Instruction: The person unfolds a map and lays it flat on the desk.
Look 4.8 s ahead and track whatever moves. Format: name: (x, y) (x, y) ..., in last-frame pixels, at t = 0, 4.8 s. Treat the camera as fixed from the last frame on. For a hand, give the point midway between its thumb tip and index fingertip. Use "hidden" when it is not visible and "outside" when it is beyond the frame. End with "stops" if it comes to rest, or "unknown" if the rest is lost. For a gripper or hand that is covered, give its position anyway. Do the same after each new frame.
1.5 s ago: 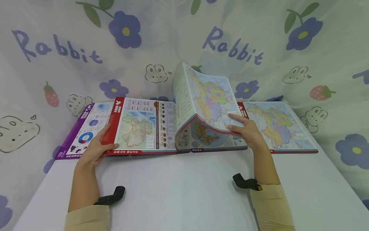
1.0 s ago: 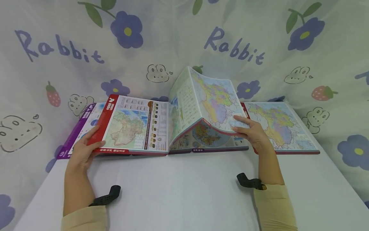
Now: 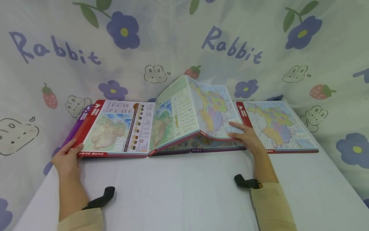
right hand: (224, 128) (301, 140)

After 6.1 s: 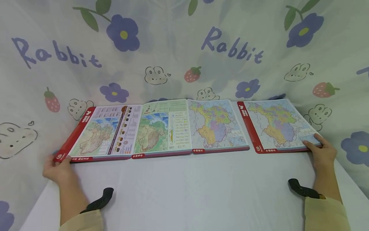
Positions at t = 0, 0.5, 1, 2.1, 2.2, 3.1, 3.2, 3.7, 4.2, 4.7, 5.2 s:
left hand: (50, 155) (59, 142) (76, 129) (134, 122) (139, 122) (175, 120) (177, 120) (191, 122) (209, 126) (225, 132) (244, 139)

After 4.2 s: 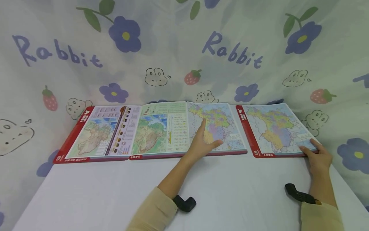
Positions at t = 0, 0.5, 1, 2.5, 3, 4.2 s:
red-edged folding China map: (274, 129) (273, 130) (274, 129) (263, 133) (258, 134) (247, 121)
left hand: (208, 128) (223, 135) (242, 143) (246, 142) (235, 140) (218, 127)

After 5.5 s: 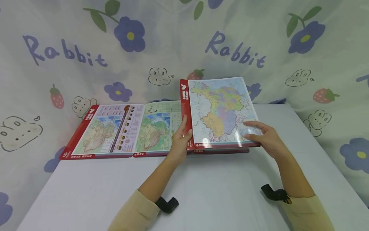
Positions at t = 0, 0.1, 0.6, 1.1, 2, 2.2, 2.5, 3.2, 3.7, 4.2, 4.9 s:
red-edged folding China map: (218, 113) (214, 113) (197, 113) (185, 116) (176, 116) (175, 115) (174, 116) (174, 120) (179, 120) (177, 120) (171, 121)
left hand: (183, 121) (179, 121) (162, 123) (147, 126) (128, 128) (123, 128) (118, 129) (114, 136) (103, 137) (91, 137) (74, 139)
right hand: (239, 129) (236, 128) (220, 129) (207, 131) (197, 131) (199, 131) (201, 130) (211, 127) (220, 123) (227, 122) (232, 124)

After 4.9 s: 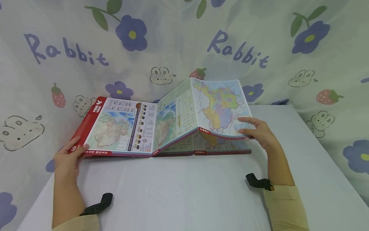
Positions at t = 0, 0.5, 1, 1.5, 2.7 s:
red-edged folding China map: (172, 121) (167, 122) (163, 127) stops
left hand: (75, 138) (67, 143) unknown
right hand: (234, 125) (234, 128) (232, 134) (231, 138) unknown

